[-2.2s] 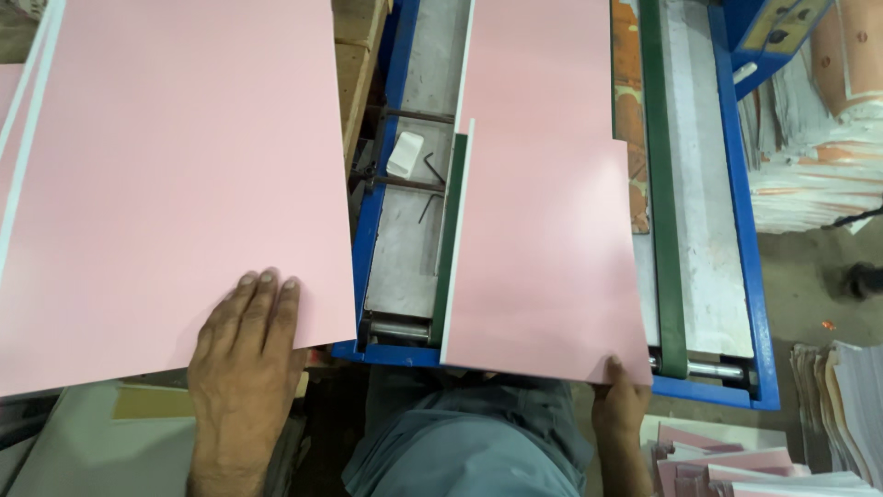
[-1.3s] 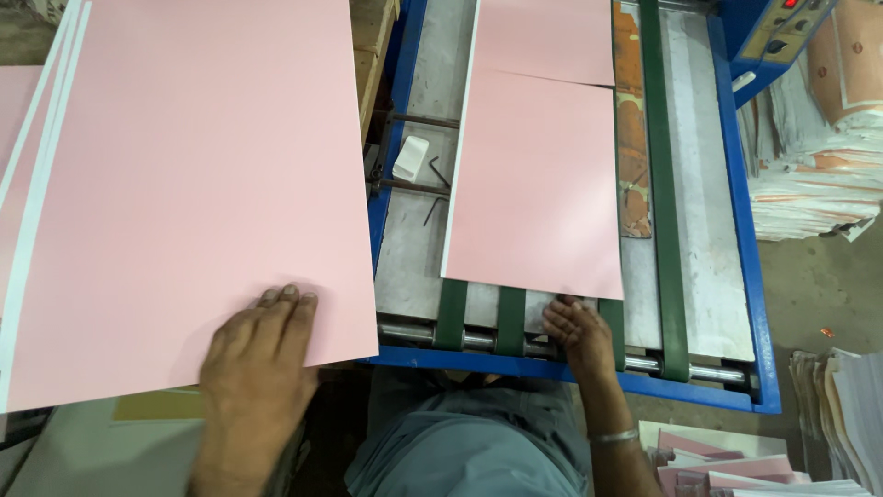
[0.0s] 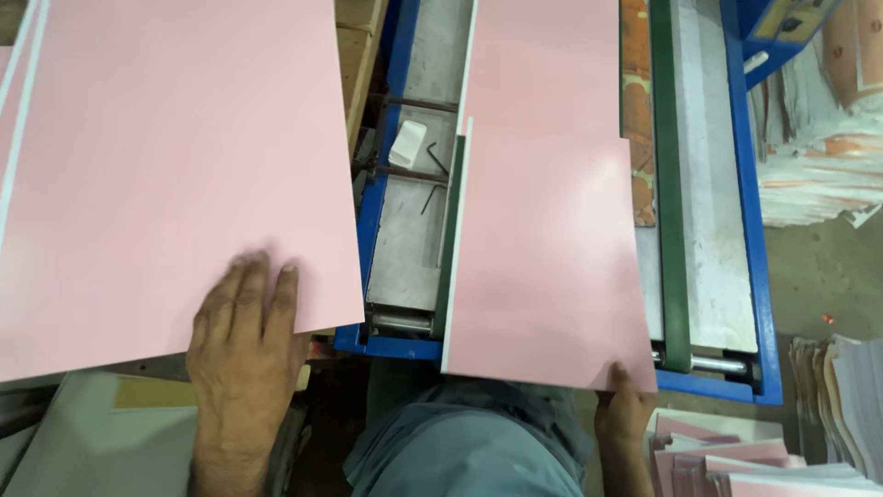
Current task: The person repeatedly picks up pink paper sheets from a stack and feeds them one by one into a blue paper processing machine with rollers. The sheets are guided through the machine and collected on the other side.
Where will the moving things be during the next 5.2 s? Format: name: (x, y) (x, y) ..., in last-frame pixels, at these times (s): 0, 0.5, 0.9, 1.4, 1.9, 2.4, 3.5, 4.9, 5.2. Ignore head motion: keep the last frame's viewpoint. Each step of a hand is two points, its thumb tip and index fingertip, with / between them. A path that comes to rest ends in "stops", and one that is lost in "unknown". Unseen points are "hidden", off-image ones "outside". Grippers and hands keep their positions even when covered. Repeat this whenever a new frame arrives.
pink paper sheet: (546, 255) (552, 227) (532, 182) (532, 182) (532, 182) (532, 182) (532, 182) hidden hidden
pink paper sheet: (177, 159) (186, 168) (170, 179) (332, 202) (545, 220) (550, 262) outside stops
pink paper sheet: hidden hidden hidden (77, 173) (77, 173) (176, 152) (173, 155) (553, 253) (555, 224)
left hand: (302, 316)/(290, 269) (300, 321)/(293, 282) (296, 339)/(289, 287) (479, 359)/(470, 298) (330, 293)/(293, 245) (295, 269)/(288, 259) (264, 313)/(270, 266) (279, 326)/(268, 289) (276, 325)/(276, 291)
right hand: (618, 364)/(627, 352) (605, 325)/(608, 316) (580, 303)/(566, 298) (520, 313)/(500, 279) (646, 300)/(653, 288) (622, 365)/(629, 352) (571, 318)/(556, 304) (615, 373)/(616, 358) (611, 320)/(613, 308)

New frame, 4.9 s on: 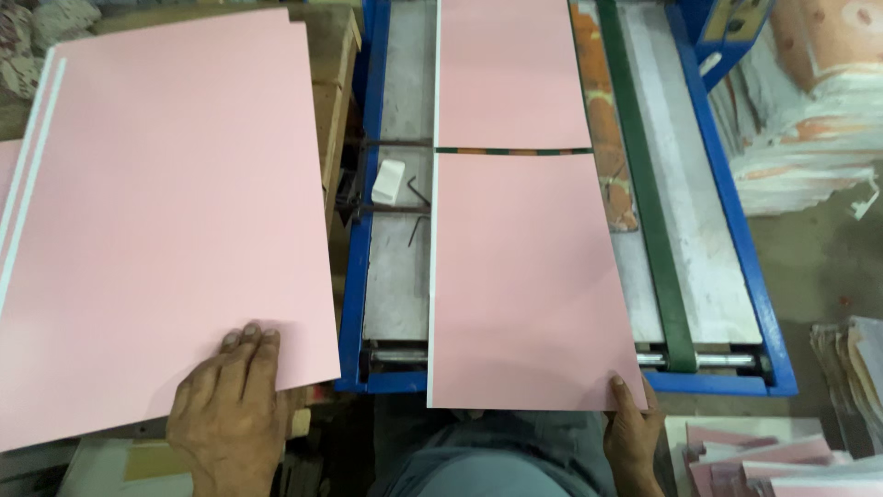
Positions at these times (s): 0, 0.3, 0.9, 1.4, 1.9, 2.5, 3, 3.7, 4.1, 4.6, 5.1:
pink paper sheet: (524, 273) (524, 246) (491, 85) (491, 85) (491, 85) (491, 85) (491, 85) (491, 85) hidden hidden hidden
pink paper sheet: (172, 221) (175, 228) (173, 224) (376, 258) (507, 256) (515, 249) (506, 76) stops
pink paper sheet: hidden hidden hidden (135, 229) (135, 229) (188, 218) (182, 226) (307, 280) (484, 205) (510, 263) (517, 225)
pink paper sheet: hidden hidden hidden hidden hidden hidden hidden (105, 218) (105, 218) (175, 223) (176, 229)
left hand: (280, 375)/(267, 341) (277, 375)/(274, 342) (212, 383)/(217, 335) (448, 410)/(429, 351) (294, 355)/(284, 322) (292, 378)/(281, 343) (283, 387)/(269, 338) (458, 400)/(446, 340) (294, 349)/(282, 309) (288, 356)/(279, 319) (299, 369)/(281, 329)
right hand: (619, 381)/(619, 367) (608, 329)/(608, 318) (576, 341)/(560, 329) (525, 323)/(515, 310) (616, 342)/(618, 329) (607, 342)/(607, 336) (585, 321)/(573, 316) (484, 352)/(464, 325) (593, 292)/(597, 279) (613, 371)/(617, 357) (594, 307)/(594, 301)

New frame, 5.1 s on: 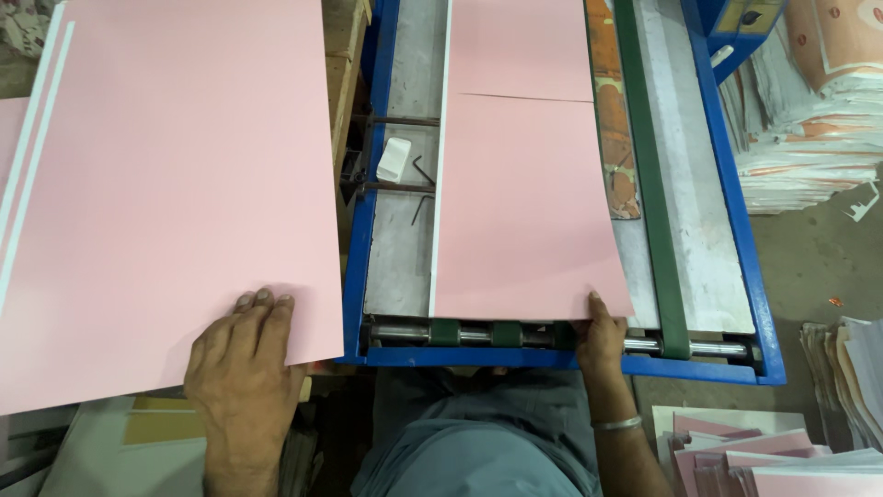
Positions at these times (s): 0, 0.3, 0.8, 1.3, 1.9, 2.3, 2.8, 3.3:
pink paper sheet: (524, 204) (538, 169) stops
pink paper sheet: (179, 193) (179, 200) (197, 202) (392, 246) (514, 250) (533, 208) (563, 135) (563, 135)
pink paper sheet: hidden hidden hidden (138, 193) (138, 193) (192, 179) (202, 185) (361, 215)
left hand: (299, 342)/(282, 301) (292, 346)/(281, 303) (273, 352)/(271, 298) (449, 370)/(425, 308) (292, 318)/(283, 283) (297, 342)/(291, 304) (284, 364)/(289, 307) (474, 374)/(465, 317)
right hand: (595, 296)/(595, 290) (572, 313)/(561, 306) (521, 338)/(502, 319) (539, 303)/(530, 285) (617, 353)/(618, 340) (612, 302)/(622, 297) (587, 288)/(576, 282) (488, 329)/(467, 299)

